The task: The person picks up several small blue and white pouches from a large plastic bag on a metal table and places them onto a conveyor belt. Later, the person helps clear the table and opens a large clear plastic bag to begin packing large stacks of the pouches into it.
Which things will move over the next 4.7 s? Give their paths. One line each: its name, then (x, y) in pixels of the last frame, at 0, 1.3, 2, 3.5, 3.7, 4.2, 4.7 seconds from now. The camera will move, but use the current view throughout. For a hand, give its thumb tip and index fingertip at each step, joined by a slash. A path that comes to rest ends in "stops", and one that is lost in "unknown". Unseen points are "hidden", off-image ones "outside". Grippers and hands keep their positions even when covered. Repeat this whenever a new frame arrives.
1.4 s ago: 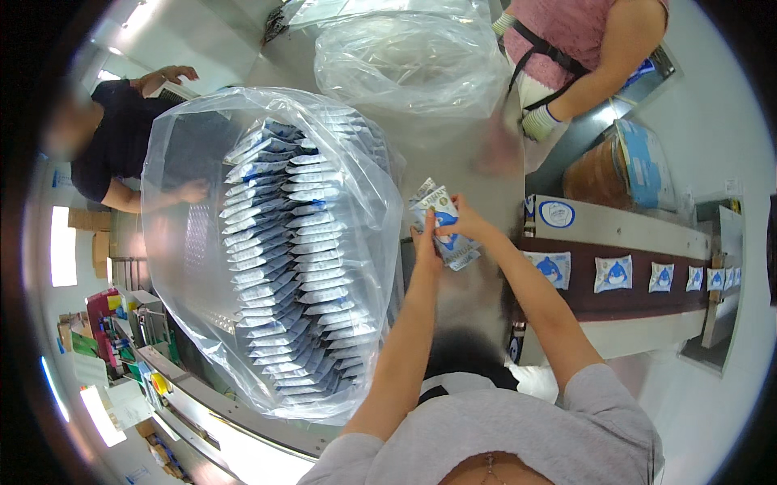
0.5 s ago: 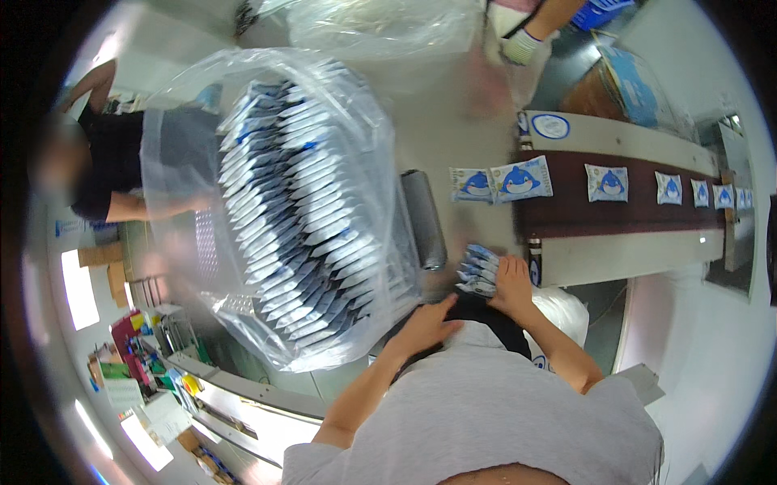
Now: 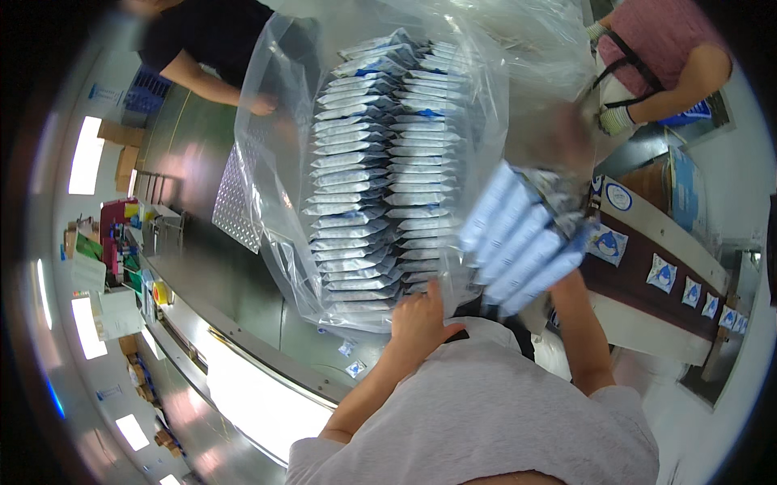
stack of blue and white pouches: hidden (544, 219) (522, 238) (518, 281) (499, 274) (478, 271) (429, 297)
stack of blue and white pouches: hidden hidden hidden (625, 256) (578, 256) (572, 248) (403, 205)
left hand: (456, 315)/(438, 288) (451, 277)/(455, 267) (446, 282)/(450, 266) (516, 278)/(527, 263) (487, 277)/(519, 255) (489, 301)/(487, 239) (289, 275)/(247, 205)
right hand: (529, 288)/(514, 233) (619, 244)/(622, 226) (530, 268)/(549, 243) (622, 260)/(630, 242) (574, 254)/(578, 249) (560, 253)/(595, 233) (417, 247)/(413, 165)

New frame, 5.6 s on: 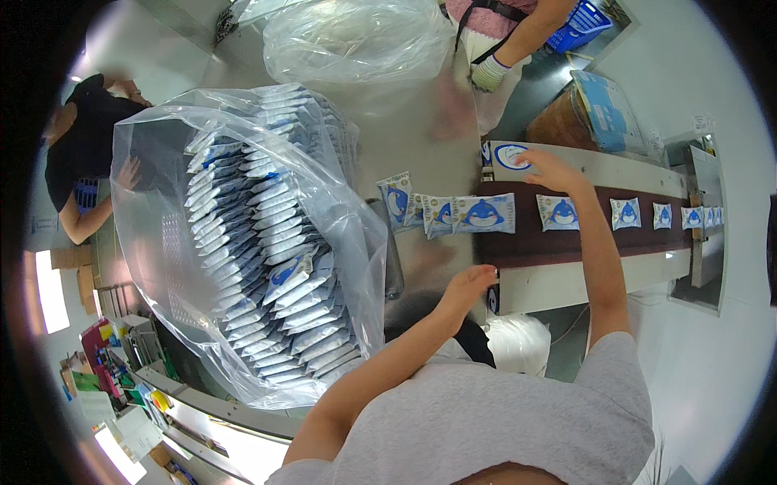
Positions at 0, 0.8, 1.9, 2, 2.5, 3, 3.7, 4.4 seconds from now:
stack of blue and white pouches: (467, 215) (428, 239) (268, 255) (273, 250) stops
stack of blue and white pouches: hidden hidden (472, 224) (472, 224) (472, 224) (472, 224) (466, 234) (435, 192)
left hand: (488, 276)/(494, 277) (446, 257)/(427, 242) (382, 344)/(369, 330) (375, 354)/(364, 342) (322, 339)/(333, 334) (357, 327)/(369, 323) (467, 234)/(457, 229) (416, 321)/(401, 301)
right hand: (530, 182)/(523, 164) (442, 270)/(445, 224) (280, 266)/(260, 221) (333, 209)/(347, 161) (329, 278)/(333, 258) (563, 217)/(557, 195) (474, 256)/(468, 223) (408, 227)/(405, 164)

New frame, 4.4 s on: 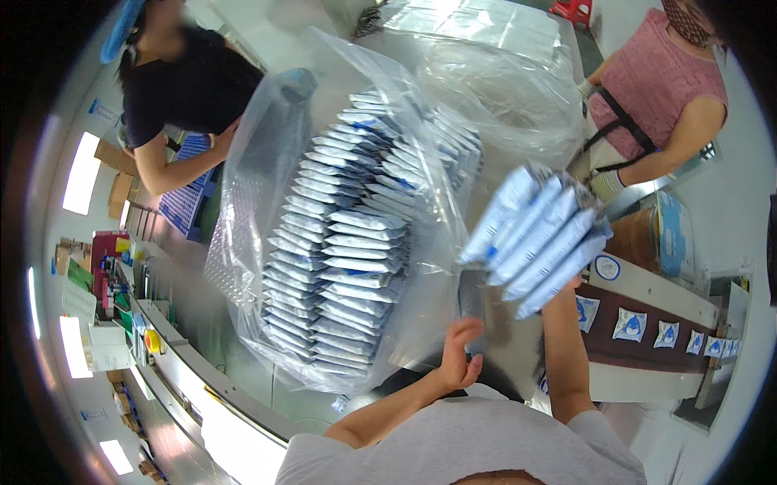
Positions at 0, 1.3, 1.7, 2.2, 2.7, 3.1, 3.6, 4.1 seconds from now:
stack of blue and white pouches: hidden (555, 304) (555, 304) (555, 304) (519, 305) (516, 321) (493, 340) (508, 346)
left hand: (483, 348)/(480, 323) (469, 363)/(478, 348) (458, 361)/(470, 350) (495, 358)/(493, 350) (508, 306)/(503, 306) (508, 322)/(496, 311) (490, 333)/(487, 320) (494, 338)/(494, 321)
right hand: (518, 255)/(526, 205) (403, 310)/(407, 297) (615, 327)/(617, 315) (620, 322)/(622, 306) (509, 319)/(517, 286) (500, 337)/(514, 312) (481, 375)/(489, 353) (559, 338)/(556, 331)

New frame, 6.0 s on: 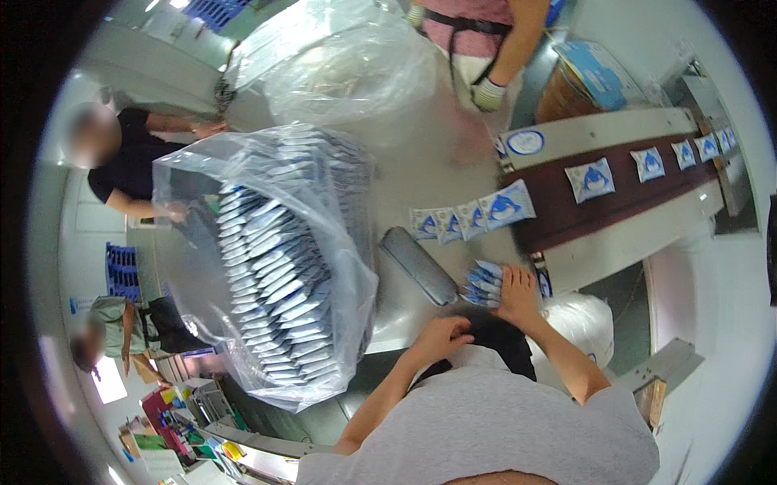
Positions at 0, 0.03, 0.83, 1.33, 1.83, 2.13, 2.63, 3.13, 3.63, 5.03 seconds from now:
large clear plastic bag filled with pouches: (270, 257) (270, 257) (284, 237) (255, 243) stops
stack of blue and white pouches: (486, 285) (485, 285) (243, 152) hidden hidden hidden hidden hidden hidden hidden
stack of blue and white pouches: (471, 217) (471, 217) (471, 217) (471, 217) (468, 217) (460, 253) (460, 258) (486, 287) (484, 266) (319, 119)
left hand: (470, 340)/(468, 328) (463, 346)/(465, 332) (216, 98)/(219, 95) (231, 227)/(239, 198) (424, 234)/(418, 207) (435, 258)/(446, 234) (437, 270)/(434, 252) (482, 319)/(466, 267) (403, 362)/(411, 332) (258, 176)/(252, 159)
right hand: (494, 306)/(506, 267) (493, 306)/(503, 267) (250, 178)/(238, 131) (261, 205)/(239, 186) (488, 218)/(480, 198) (478, 280)/(480, 252) (472, 268)/(486, 244) (477, 312)/(487, 268) (477, 293)/(486, 257) (278, 134)/(261, 120)

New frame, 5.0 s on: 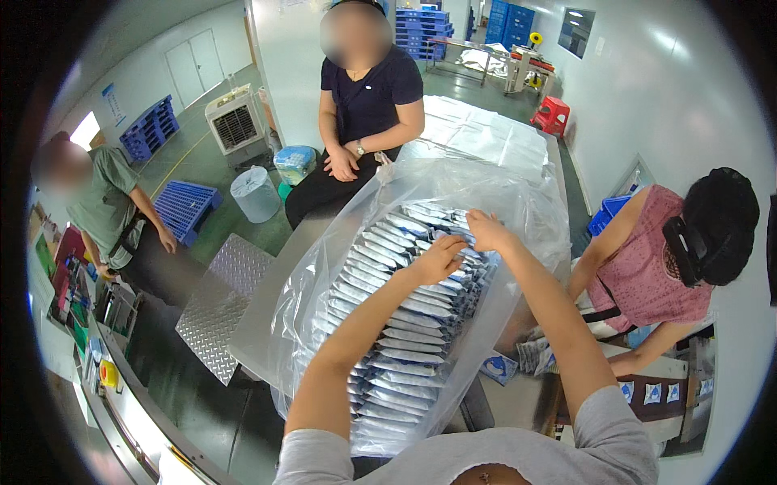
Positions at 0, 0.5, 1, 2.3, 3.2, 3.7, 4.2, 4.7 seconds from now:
large clear plastic bag filled with pouches: (407, 303) (407, 303) (384, 311) (338, 229) stops
empty large clear plastic bag: hidden hidden hidden outside outside outside (348, 444) (384, 372)
left hand: (458, 264)/(466, 248) (244, 420)/(250, 420) (377, 411)/(382, 396) (391, 428)/(394, 425) outside (303, 474)/(316, 477) (386, 433)/(373, 418) (425, 396)/(410, 377)
right hand: (478, 242)/(475, 218) (485, 381)/(484, 380) (429, 413)/(410, 392) (481, 443)/(482, 440) (478, 454)/(480, 448) outside (408, 325)/(412, 304) (439, 447)/(425, 426)

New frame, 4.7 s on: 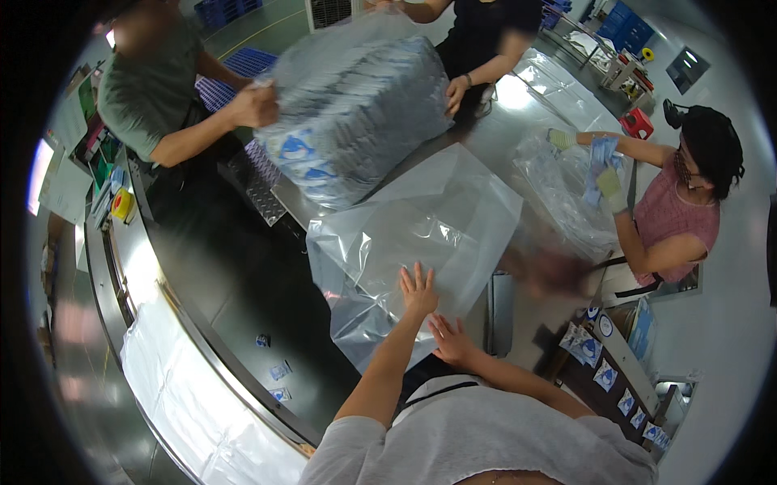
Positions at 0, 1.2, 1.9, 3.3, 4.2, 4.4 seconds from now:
empty large clear plastic bag: (413, 249) (426, 228) (416, 267) (446, 286) (432, 282) (423, 281)
left hand: (438, 292)/(430, 268) (400, 318)/(407, 321) (350, 372)/(341, 370) (301, 276)/(305, 276) (310, 335)/(300, 329) (290, 342)/(284, 335)
right hand: (433, 350)/(430, 321) (416, 313)/(427, 315) (492, 197)/(495, 205) (511, 302)/(527, 281) (501, 338)/(512, 321) (511, 325)/(516, 319)

